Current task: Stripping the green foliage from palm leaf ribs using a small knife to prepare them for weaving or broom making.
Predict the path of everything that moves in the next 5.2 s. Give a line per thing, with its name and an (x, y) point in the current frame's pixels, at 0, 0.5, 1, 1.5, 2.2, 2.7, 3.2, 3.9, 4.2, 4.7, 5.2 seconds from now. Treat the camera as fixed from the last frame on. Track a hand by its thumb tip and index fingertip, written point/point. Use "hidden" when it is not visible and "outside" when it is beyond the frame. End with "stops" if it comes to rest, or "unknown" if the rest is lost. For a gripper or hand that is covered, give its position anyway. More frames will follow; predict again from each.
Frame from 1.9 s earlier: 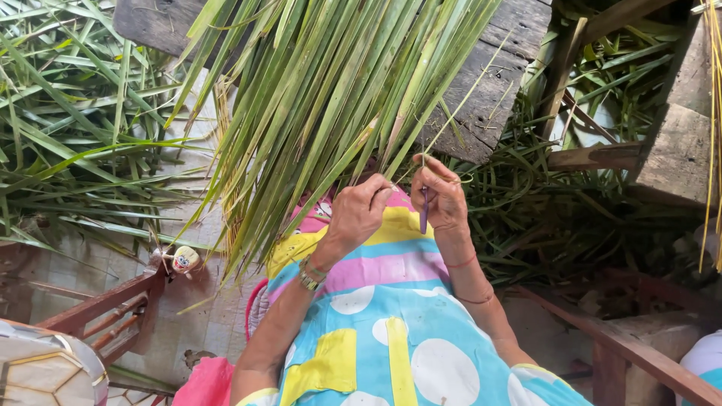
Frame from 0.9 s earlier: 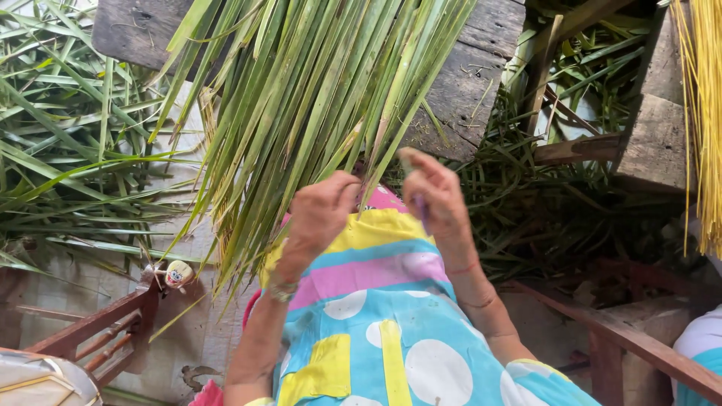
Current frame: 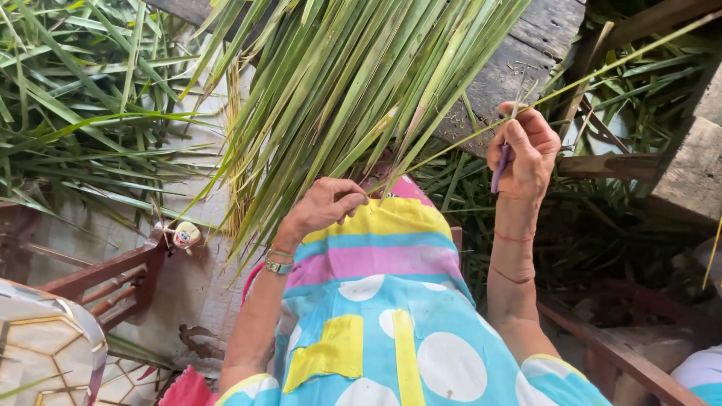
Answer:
small knife with purple handle: (504, 151) (433, 170) (398, 190) (399, 188) (434, 182) (420, 185) (417, 183) (425, 187) (418, 188) (406, 187) (431, 180)
thin palm leaf rib: (539, 101) (484, 93) (483, 94) (482, 86) (463, 101) (472, 96) (463, 97) (444, 121) (459, 105) (421, 137) (394, 177)
left hand: (365, 198)/(370, 203) (381, 192)/(390, 186) (395, 181)/(397, 184) (394, 180)/(396, 184) (379, 208)/(384, 210) (373, 189)/(376, 188) (381, 180)/(386, 185) (334, 227)/(340, 235) (372, 196)/(377, 197) (378, 184)/(383, 188) (347, 229)/(350, 237)
right hand: (498, 126)/(497, 111) (428, 158)/(423, 141) (400, 198)/(394, 169) (399, 196)/(398, 169) (436, 155)/(433, 137) (421, 159)/(421, 141) (416, 165)/(415, 146) (425, 161)/(423, 142) (419, 165)/(417, 146) (403, 177)/(401, 154) (433, 153)/(428, 137)

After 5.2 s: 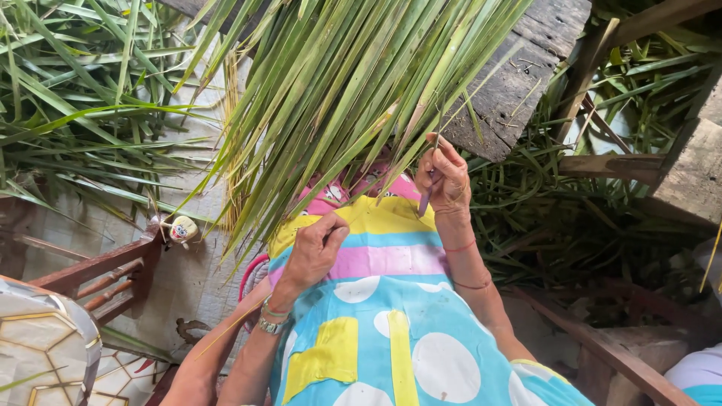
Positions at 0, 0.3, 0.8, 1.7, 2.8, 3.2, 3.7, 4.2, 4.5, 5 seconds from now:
small knife with purple handle: (432, 178) (433, 178) (434, 182) (461, 176) (536, 157) (482, 181) (424, 192) (434, 189) (400, 193) (433, 178)
thin palm leaf rib: (395, 175) (406, 167) (417, 163) (354, 221) (397, 173) (441, 166) (489, 114) (519, 109) (515, 103) (485, 109)
left hand: (347, 227)/(349, 235) (374, 217)/(373, 217) (398, 186)/(404, 190) (334, 235)/(339, 241) (391, 179)/(394, 182) (399, 191)/(401, 193) (392, 190)/(394, 195) (377, 195)/(382, 204) (389, 191)/(394, 200) (381, 201)/(387, 208)
right hand: (434, 151)/(430, 135) (436, 153)/(433, 136) (433, 163)/(428, 145) (477, 146)/(473, 128) (534, 168)/(541, 143) (478, 161)/(474, 141) (431, 175)/(427, 155) (432, 174)/(429, 155) (399, 201)/(399, 186) (429, 172)/(424, 160)

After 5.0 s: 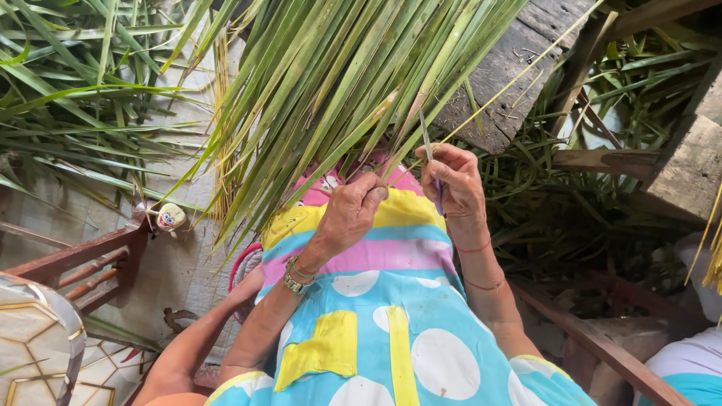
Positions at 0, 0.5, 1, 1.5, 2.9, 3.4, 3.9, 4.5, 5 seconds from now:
small knife with purple handle: (433, 169) (475, 161) (409, 180) (418, 174) (396, 182) (435, 172) (478, 163) (474, 164) (431, 173)
thin palm leaf rib: (491, 100) (504, 109) (494, 106) (490, 101) (508, 88) (484, 107) (496, 117) (514, 106) (513, 97)
left hand: (381, 191)/(386, 199) (369, 203)/(371, 215) (384, 191)/(390, 202) (380, 198)/(381, 207) (386, 181)/(395, 189) (365, 203)/(370, 216) (330, 220)/(333, 235) (369, 197)/(371, 195) (393, 187)/(400, 197)
right hand: (430, 164)/(425, 151) (474, 139)/(471, 125) (421, 180)/(414, 168) (418, 182)/(421, 173) (390, 189)/(391, 176) (430, 164)/(426, 152) (491, 132)/(483, 119) (479, 134)/(475, 120) (430, 180)/(429, 164)

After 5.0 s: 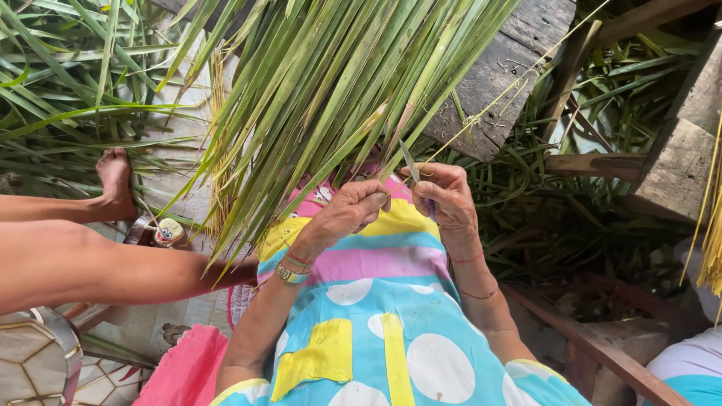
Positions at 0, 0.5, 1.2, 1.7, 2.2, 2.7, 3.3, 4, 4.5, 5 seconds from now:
small knife with purple handle: (417, 180) (459, 162) (494, 140) (502, 141) (490, 153) (500, 159) (538, 146) (566, 158) (397, 179) (360, 191)
thin palm leaf rib: (491, 104) (495, 114) (509, 110) (515, 112) (516, 109) (466, 139) (407, 143) (236, 100) hidden hidden
left hand: (382, 196)/(388, 205) (360, 218)/(364, 229) (350, 221)/(350, 235) (351, 219)/(353, 233) (398, 186)/(399, 185) (379, 169)/(382, 182) (332, 163)/(337, 178) (256, 105)/(262, 115) unknown
right hand: (418, 187)/(416, 172) (460, 159)/(450, 142) (496, 137)/(488, 118) (513, 129)/(509, 112) (499, 129)/(496, 113) (512, 135)/(508, 116) (559, 121)/(556, 103) (614, 125)/(612, 106) (400, 184)/(386, 156) (353, 174)/(327, 148)

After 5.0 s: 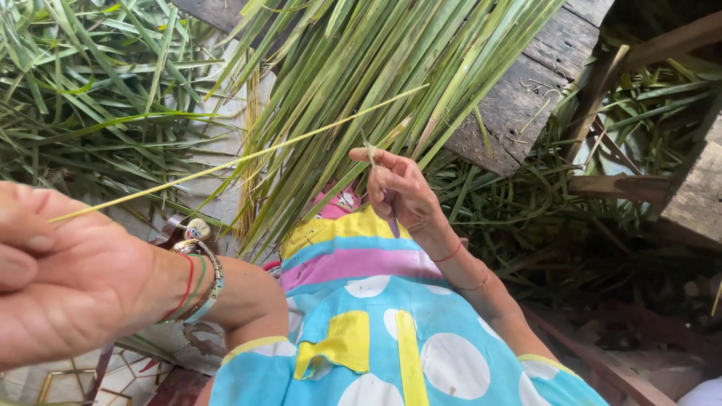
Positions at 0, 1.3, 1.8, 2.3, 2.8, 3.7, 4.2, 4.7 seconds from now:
small knife with purple handle: (384, 192) (421, 180) (478, 180) (428, 185) (471, 186) (509, 179) (435, 189) (485, 175)
thin palm leaf rib: hidden (320, 232) (314, 245) (332, 239) (351, 219) (354, 225) (380, 208) (370, 225)
right hand: (377, 174)/(354, 149) (420, 183)/(421, 176) (475, 151)/(471, 144) (424, 188)/(426, 174) (472, 160)/(469, 149) (518, 143)/(511, 139) (436, 189)/(434, 175) (501, 148)/(494, 140)

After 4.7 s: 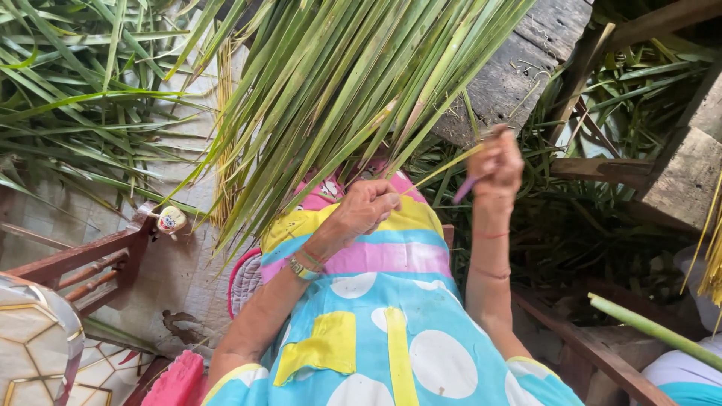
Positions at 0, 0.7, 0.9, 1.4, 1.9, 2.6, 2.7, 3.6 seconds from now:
small knife with purple handle: (479, 167) (499, 171) (496, 167) (493, 168) (487, 161) (472, 165) (471, 167) (459, 162)
thin palm leaf rib: (361, 219) (88, 166) (75, 165) (173, 130) hidden hidden hidden hidden
long green palm leaf: (446, 56) (446, 56) (446, 56) (446, 56) (446, 56) (446, 56) (446, 56) (508, 27)
left hand: (395, 193)/(396, 201) (84, 171)/(101, 161) (88, 172)/(96, 167) (173, 159)/(169, 138) (194, 151)/(183, 134) (341, 123)/(340, 110) (380, 133)/(378, 123) (441, 180)/(429, 181)
right hand: (498, 139)/(490, 130) (519, 129)/(514, 123) (512, 128)/(507, 123) (501, 131)/(497, 125) (493, 129)/(489, 124) (477, 131)/(474, 130) (475, 132)/(472, 129) (470, 115)/(461, 117)

